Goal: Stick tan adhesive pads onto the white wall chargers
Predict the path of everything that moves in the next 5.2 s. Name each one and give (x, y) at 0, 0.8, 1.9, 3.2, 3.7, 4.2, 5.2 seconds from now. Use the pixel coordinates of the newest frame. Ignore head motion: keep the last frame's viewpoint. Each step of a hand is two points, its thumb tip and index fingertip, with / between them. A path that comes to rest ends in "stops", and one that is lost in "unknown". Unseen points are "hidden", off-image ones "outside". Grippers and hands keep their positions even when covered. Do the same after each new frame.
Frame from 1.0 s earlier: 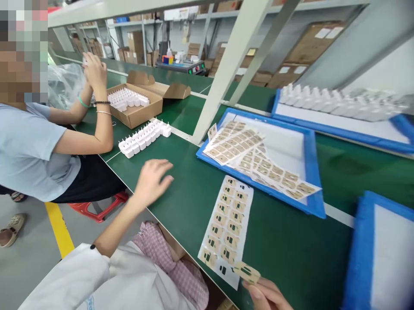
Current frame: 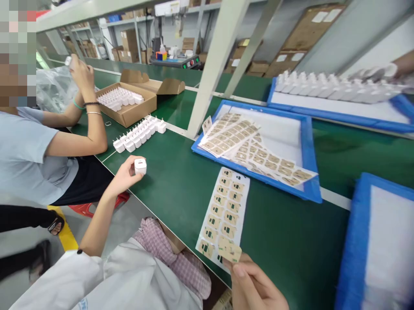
white wall charger: (140, 166) (237, 259) (236, 256) (236, 261) (231, 251) (232, 252) (224, 244)
tan adhesive pad: (230, 251) (245, 279) (241, 273) (238, 270) (232, 255) (231, 254) (223, 245)
left hand: (144, 172)/(145, 162) (240, 287)/(262, 261) (245, 293)/(261, 263) (238, 272)/(255, 269) (235, 265)/(249, 255) (211, 263)/(245, 248) (232, 254)/(233, 232)
right hand: (230, 261)/(231, 274) (257, 291)/(248, 305) (251, 288)/(244, 302) (243, 282)/(240, 297) (252, 279)/(255, 298) (243, 255)/(232, 266) (250, 238)/(232, 255)

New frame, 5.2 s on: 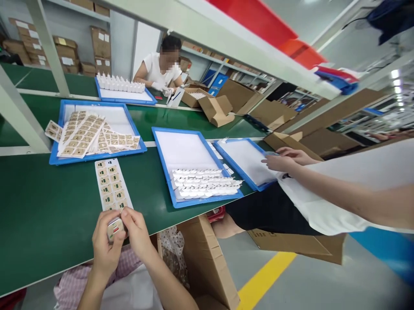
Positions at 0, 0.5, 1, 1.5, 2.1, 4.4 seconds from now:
white backing sheet of tan pads: (113, 189) (113, 189) (113, 189) (116, 198) (115, 197) (101, 198)
white wall charger: (115, 228) (130, 230) (218, 187) (230, 173) hidden hidden
tan adhesive pad: (115, 230) (129, 232) hidden hidden hidden hidden
left hand: (121, 229)/(118, 212) (122, 218)/(131, 216) (118, 212)/(122, 208) (105, 214)/(109, 207) (115, 232)/(116, 208) outside
right hand: (121, 209)/(126, 227) (144, 220)/(132, 213) (214, 187)/(222, 180) (220, 162)/(221, 162) (234, 145)/(221, 150) (127, 225)/(132, 234)

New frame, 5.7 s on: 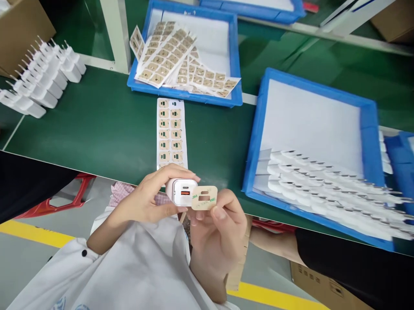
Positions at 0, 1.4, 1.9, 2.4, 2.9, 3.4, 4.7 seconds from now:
white wall charger: (182, 191) (181, 192) (181, 191) (181, 189) (182, 184) (184, 182) (168, 192)
tan adhesive pad: (204, 197) (187, 197) (186, 194) (185, 192) (184, 187) (185, 184) (169, 194)
left hand: (188, 213)/(194, 182) (189, 216)/(198, 184) (191, 214)/(197, 184) (192, 211)/(195, 182) (191, 193)/(194, 178) (178, 198)/(194, 176) (169, 188)/(177, 184)
right hand: (214, 202)/(212, 217) (194, 203)/(194, 218) (194, 199)/(194, 213) (193, 197)/(193, 210) (189, 193)/(191, 204) (179, 184)/(190, 177) (193, 184)/(178, 189)

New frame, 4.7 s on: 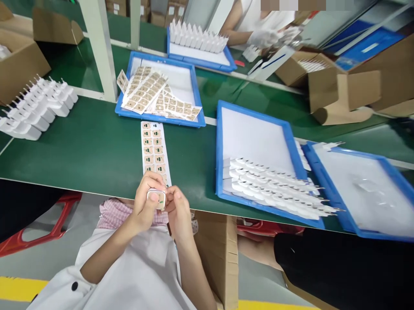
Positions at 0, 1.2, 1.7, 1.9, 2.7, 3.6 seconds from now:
white backing sheet of tan pads: (155, 153) (155, 153) (155, 153) (155, 153) (154, 157) (154, 169)
white wall charger: (156, 198) (264, 140) (236, 148) (235, 146) hidden hidden
tan adhesive pad: hidden hidden hidden hidden (157, 176) (156, 187)
left hand: (156, 194)/(163, 191) (147, 165)/(150, 166) (141, 166)/(148, 167) (142, 166)/(146, 161) (153, 184)/(157, 168) (149, 195)/(156, 178)
right hand: (175, 189)/(164, 196) (261, 130)/(265, 129) (228, 146)/(233, 145) (232, 134)/(237, 143) (157, 179)/(154, 170) (154, 193)/(154, 183)

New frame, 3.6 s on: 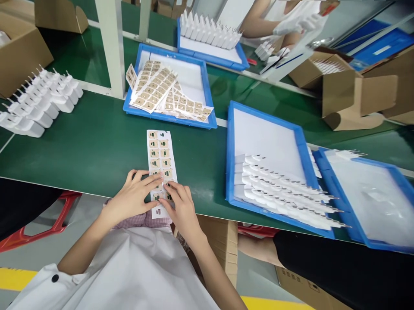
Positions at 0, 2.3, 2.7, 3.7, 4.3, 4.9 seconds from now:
white backing sheet of tan pads: (162, 172) (176, 163) stops
white wall charger: hidden hidden hidden (8, 128) (167, 214) (170, 240)
tan adhesive pad: (163, 191) (192, 166) (186, 177) (194, 174) (202, 204) (226, 237)
left hand: (157, 199)/(163, 181) (159, 167)/(164, 157) (159, 170)/(164, 159) (39, 132)/(25, 125) (159, 234)/(157, 197) (189, 252)/(185, 239)
right hand: (162, 197)/(161, 186) (194, 171)/(192, 164) (197, 182)/(192, 187) (196, 178)/(197, 183) (210, 211)/(201, 221) (231, 246)/(220, 256)

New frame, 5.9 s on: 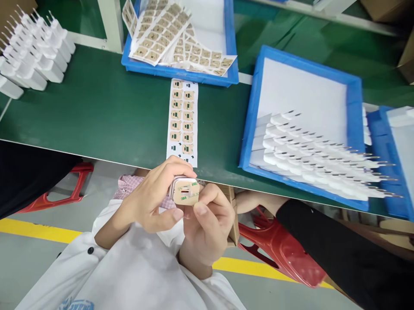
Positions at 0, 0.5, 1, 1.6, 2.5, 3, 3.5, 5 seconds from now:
white wall charger: (182, 188) (184, 189) (184, 189) (183, 188) (185, 179) (194, 174) (196, 173) (300, 113)
tan adhesive pad: (186, 191) (187, 191) (187, 191) (186, 190) (186, 181) (194, 175) (197, 174) hidden
left hand: (194, 222)/(199, 179) (194, 220)/(200, 181) (195, 217)/(199, 180) (194, 211)/(198, 180) (180, 194)/(192, 171) (183, 190)/(196, 166) (191, 196)/(200, 168) (171, 146)/(174, 131)
right hand: (198, 199)/(197, 214) (199, 200)/(198, 214) (197, 199)/(197, 213) (196, 196)/(196, 210) (179, 184)/(193, 184) (183, 168)/(198, 179) (182, 165)/(201, 180) (295, 99)/(292, 110)

